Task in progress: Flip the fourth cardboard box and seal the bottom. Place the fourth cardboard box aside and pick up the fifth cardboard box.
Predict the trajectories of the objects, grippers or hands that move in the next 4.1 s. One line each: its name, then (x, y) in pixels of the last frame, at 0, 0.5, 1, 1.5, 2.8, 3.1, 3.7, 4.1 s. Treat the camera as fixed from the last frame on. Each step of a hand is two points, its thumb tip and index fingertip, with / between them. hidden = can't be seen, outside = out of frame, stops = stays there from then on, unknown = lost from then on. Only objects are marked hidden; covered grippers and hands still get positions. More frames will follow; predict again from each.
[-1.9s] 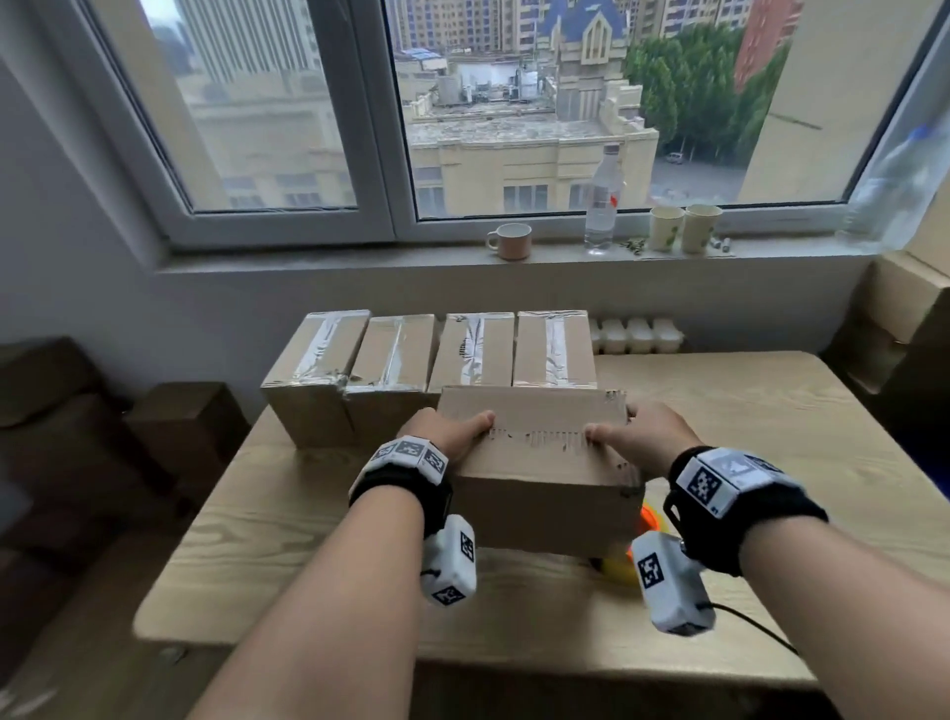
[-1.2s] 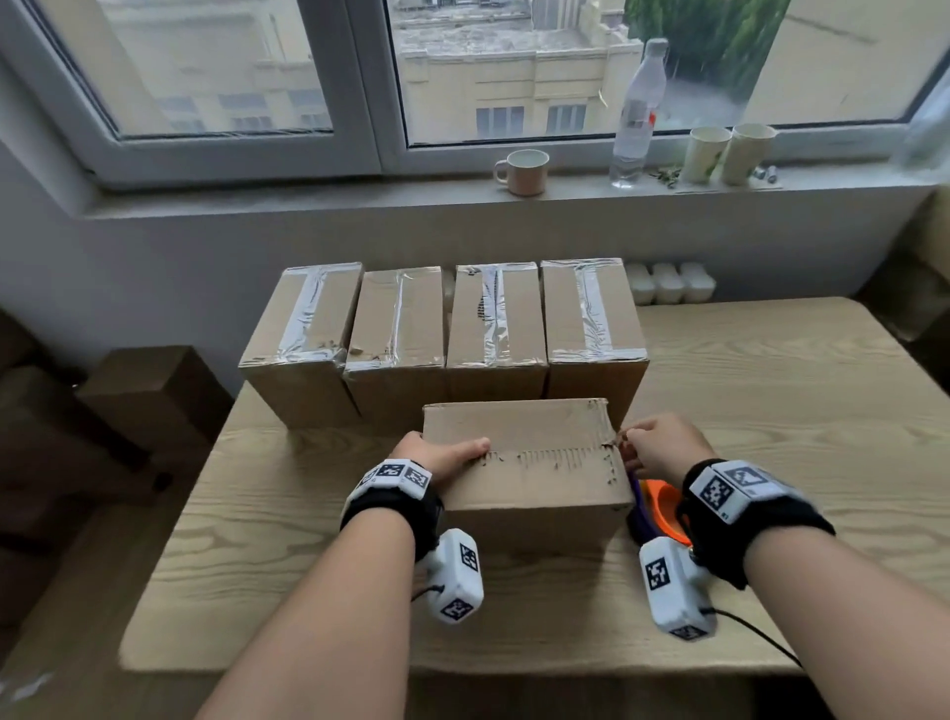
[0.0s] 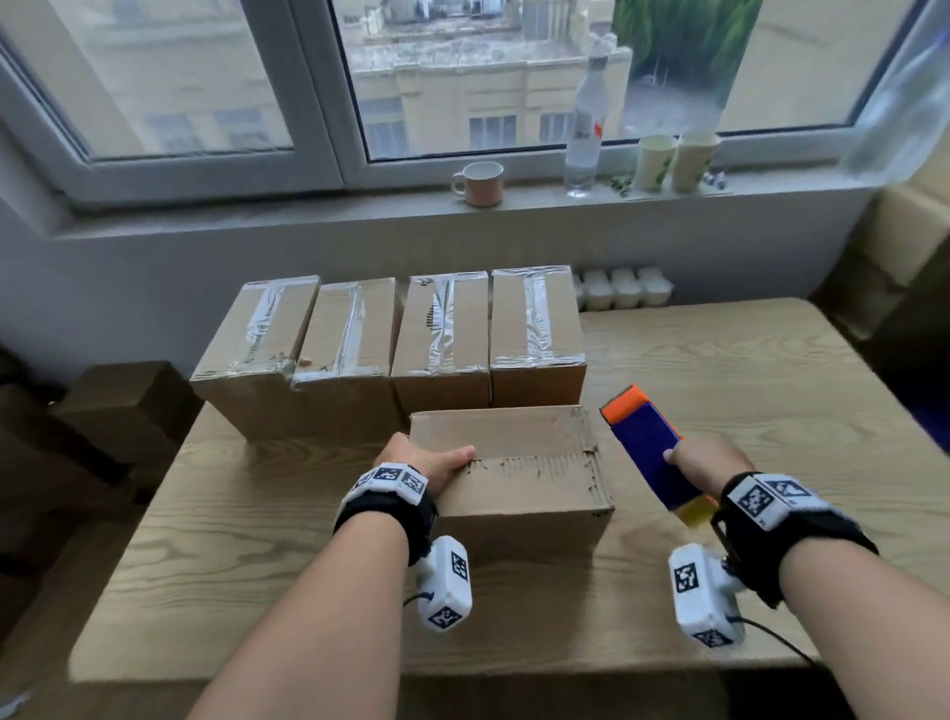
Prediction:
brown cardboard box: (514, 478) (513, 496) (513, 496) (513, 496) (513, 496) (501, 490) (496, 490) (476, 494)
blue and orange tape gun: (653, 450) (632, 395) (559, 382) (503, 396) (539, 432) (538, 439) (531, 440) (510, 441)
left hand: (481, 444)/(414, 445) (496, 353)/(495, 348) (474, 366)/(470, 372) (426, 401)/(428, 420) (391, 454)/(392, 458) (415, 455)/(405, 476) (427, 441)/(412, 443) (407, 438)/(397, 445)
right hand: (666, 457)/(678, 470) (668, 393)/(664, 400) (585, 372)/(572, 378) (515, 438)/(475, 370) (528, 449)/(482, 394) (520, 451)/(477, 397) (520, 451)/(471, 398) (511, 440)/(447, 400)

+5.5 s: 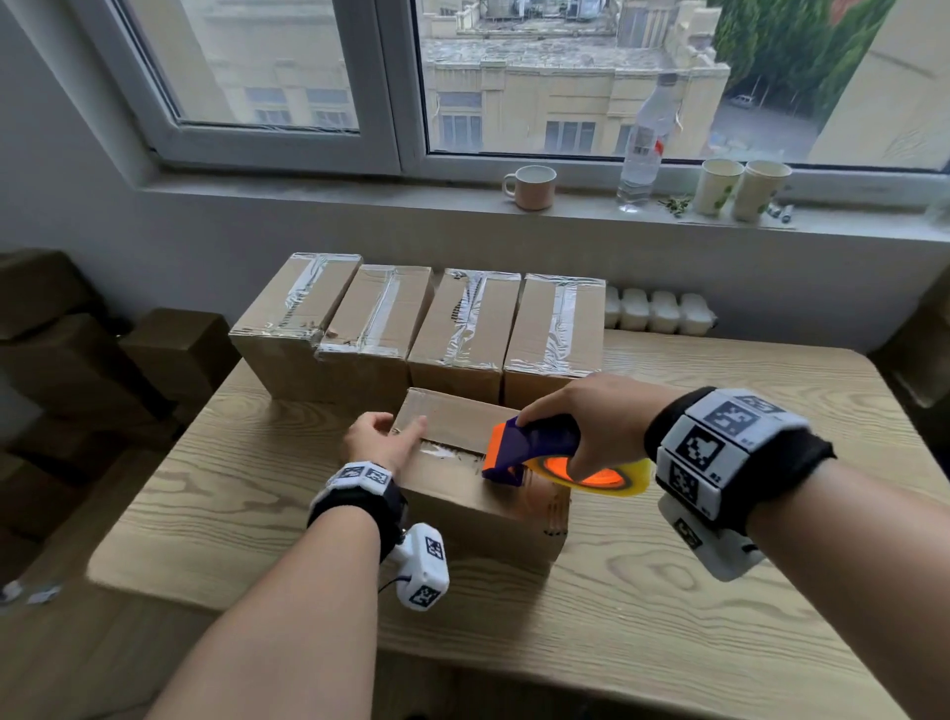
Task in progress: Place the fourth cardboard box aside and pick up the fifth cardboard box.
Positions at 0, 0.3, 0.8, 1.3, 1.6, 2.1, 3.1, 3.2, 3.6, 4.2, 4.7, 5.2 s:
brown cardboard box: (478, 478) (475, 475) (420, 474) (415, 473) (422, 478) (433, 476) (417, 463) (413, 462) (416, 465) (422, 465) (404, 464) (402, 466)
blue and orange tape gun: (558, 451) (558, 450) (499, 451) (501, 448) (504, 446) (575, 458) (553, 467) (551, 467) (568, 472) (588, 494) (561, 491) (592, 478)
left hand: (425, 417)/(394, 420) (442, 428)/(413, 431) (386, 404)/(373, 392) (441, 428)/(428, 385) (440, 428)/(426, 386) (442, 431)/(426, 385) (475, 433)/(454, 389) (482, 433)/(466, 389) (480, 432)/(466, 396) (481, 432)/(469, 396) (481, 435)/(467, 398) (494, 451)/(456, 412)
right hand: (560, 457)/(504, 414) (556, 456)/(504, 411) (495, 456)/(451, 414) (481, 459)/(452, 407) (493, 445)/(454, 405) (578, 464)/(525, 415) (547, 472)/(501, 417) (547, 473)/(499, 418) (573, 480)/(517, 426) (584, 496)/(534, 450) (559, 474)/(529, 460) (578, 465)/(561, 432)

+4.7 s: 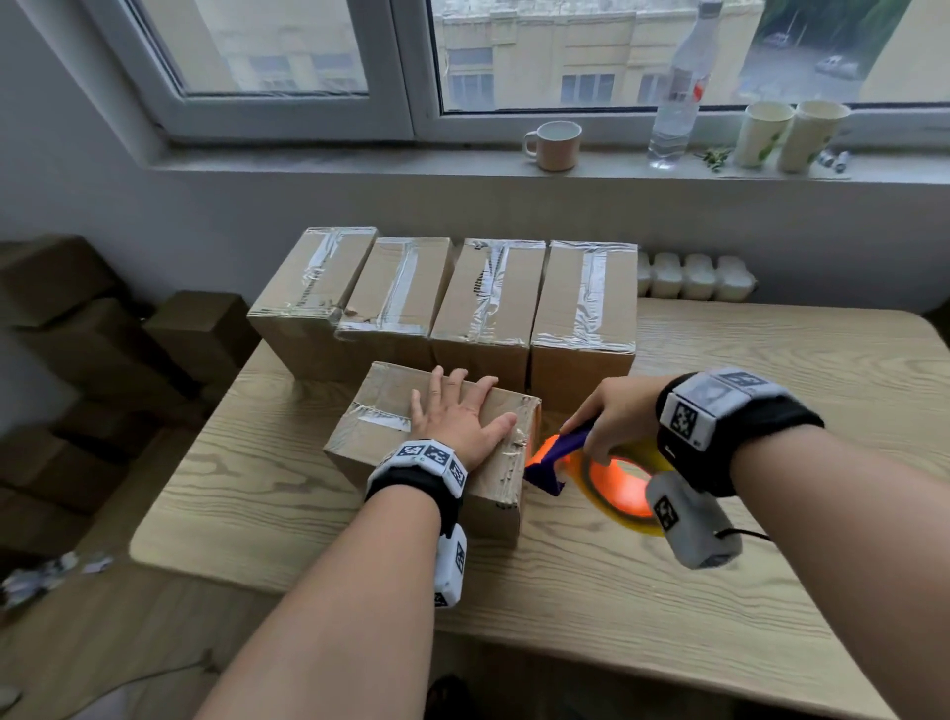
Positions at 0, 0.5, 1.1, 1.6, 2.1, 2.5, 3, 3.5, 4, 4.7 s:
brown cardboard box: (433, 448) (431, 451) (496, 486) (476, 522) stops
blue and orange tape gun: (597, 472) (630, 457) (681, 433) (652, 397) (618, 379) (599, 406) (638, 469) (623, 476) (620, 474) (616, 472)
left hand: (510, 414)/(494, 376) (524, 431)/(482, 390) (549, 429)/(544, 387) (530, 345)/(544, 357) (541, 339)/(543, 358) (530, 359)/(531, 367) (502, 363)/(495, 370) (510, 373)/(505, 378) (512, 382)/(506, 388) (548, 423)/(551, 420)
right hand: (594, 454)/(561, 439) (614, 445)/(595, 409) (672, 428)/(650, 372) (648, 405)/(621, 330) (618, 395)/(594, 312) (596, 421)/(571, 337) (630, 481)/(592, 397) (594, 484)/(581, 421) (592, 480)/(583, 425) (593, 475)/(581, 427)

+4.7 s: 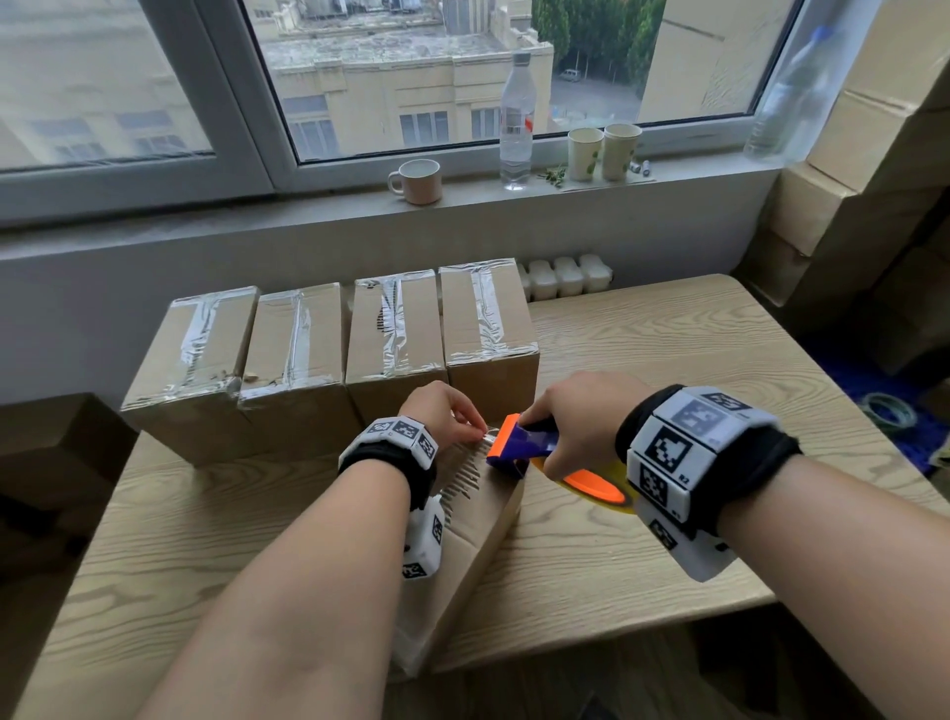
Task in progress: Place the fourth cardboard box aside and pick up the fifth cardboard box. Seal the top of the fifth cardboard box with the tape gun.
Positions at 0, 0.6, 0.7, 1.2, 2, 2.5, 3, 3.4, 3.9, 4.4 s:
brown cardboard box: (448, 546) (472, 549) (478, 545) (480, 548) (473, 550) (469, 554) (494, 548) (495, 556) (519, 527) (512, 485)
blue and orange tape gun: (555, 457) (600, 472) (620, 480) (592, 480) (607, 454) (596, 427) (609, 414) (609, 416) (617, 413) (628, 377)
left hand: (483, 434)/(484, 430) (485, 437)/(484, 435) (484, 436)/(485, 435) (487, 438)/(488, 440) (476, 434)/(474, 439) (449, 438)/(443, 442) (487, 425)/(520, 417) (492, 432)/(492, 425) (454, 417)/(447, 426) (422, 442)/(402, 457)
right hand: (538, 466)/(514, 428) (589, 484)/(546, 432) (610, 491)/(565, 440) (581, 487)/(551, 458) (593, 465)/(574, 434) (590, 434)/(573, 401) (604, 422)/(586, 383) (604, 423)/(584, 380) (611, 418)/(596, 365) (617, 378)/(639, 376)

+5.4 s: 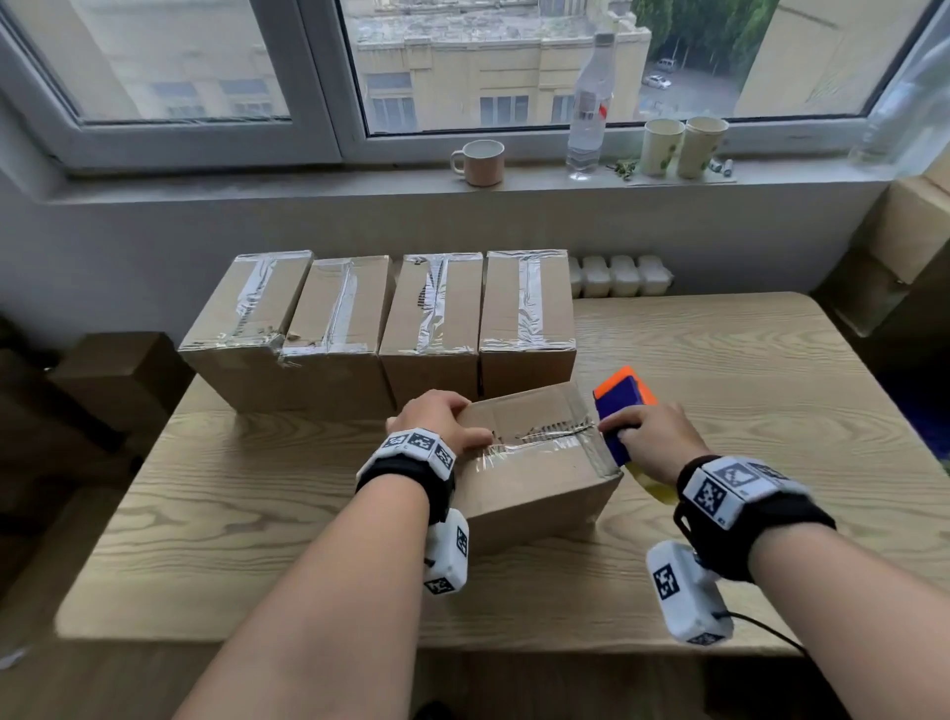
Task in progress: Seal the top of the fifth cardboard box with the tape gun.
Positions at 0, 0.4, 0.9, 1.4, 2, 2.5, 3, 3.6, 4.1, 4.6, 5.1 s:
brown cardboard box: (522, 463) (519, 464) (456, 480) (433, 505) (436, 515) (436, 515) (436, 515) (436, 515) (429, 498) stops
blue and orange tape gun: (631, 423) (628, 405) (607, 408) (629, 392) (577, 357) (565, 367) (544, 371) (575, 421) (580, 430) stops
left hand: (493, 429)/(471, 405) (535, 449)/(483, 436) (454, 458)/(417, 444) (514, 462)/(475, 410) (489, 320)/(498, 333) (490, 335)/(488, 338) (473, 348)/(473, 352) (417, 372)/(417, 368) (432, 373)/(432, 373) (434, 376)/(431, 376) (439, 381)/(410, 393)
right hand: (631, 437)/(593, 437) (554, 443)/(584, 442) (589, 421)/(583, 396) (643, 411)/(631, 383) (614, 362)/(586, 344) (553, 387)/(564, 333) (553, 402)/(527, 310) (579, 439)/(539, 372) (568, 443)/(538, 381) stops

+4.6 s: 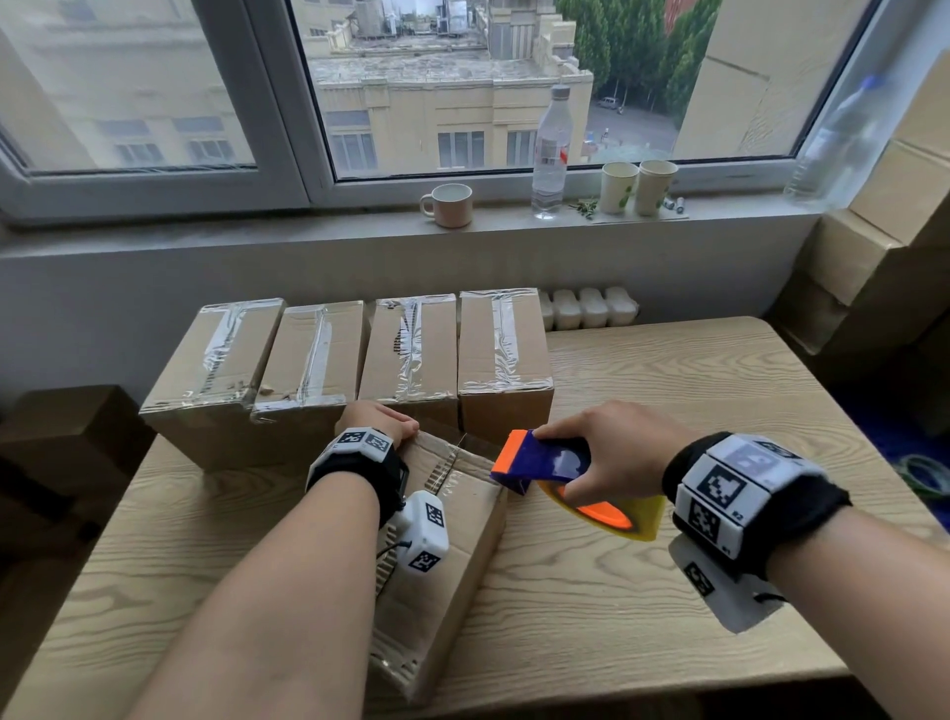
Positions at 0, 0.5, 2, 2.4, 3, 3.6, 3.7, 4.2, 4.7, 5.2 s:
brown cardboard box: (430, 561) (428, 557) (443, 574) (466, 577) (488, 573) (458, 569) (453, 571) (449, 572) (452, 571) (443, 558)
blue and orange tape gun: (573, 477) (569, 476) (565, 477) (576, 480) (622, 498) (576, 495) (573, 498) (570, 488) (572, 495) (608, 488)
left hand: (418, 423)/(416, 424) (423, 428)/(393, 441) (487, 460)/(489, 464) (488, 461)/(486, 467) (487, 458)/(486, 463) (493, 483)/(494, 467) (491, 481)/(489, 469) (491, 478)/(487, 464) (492, 477)/(489, 465) (515, 480)/(514, 479)
right hand: (557, 488)/(525, 426) (555, 488)/(524, 426) (555, 485)/(521, 425) (578, 491)/(532, 428) (623, 514)/(566, 452) (571, 493)/(530, 452) (570, 489)/(530, 457) (563, 481)/(527, 464) (577, 510)/(551, 484) (597, 493)/(580, 447)

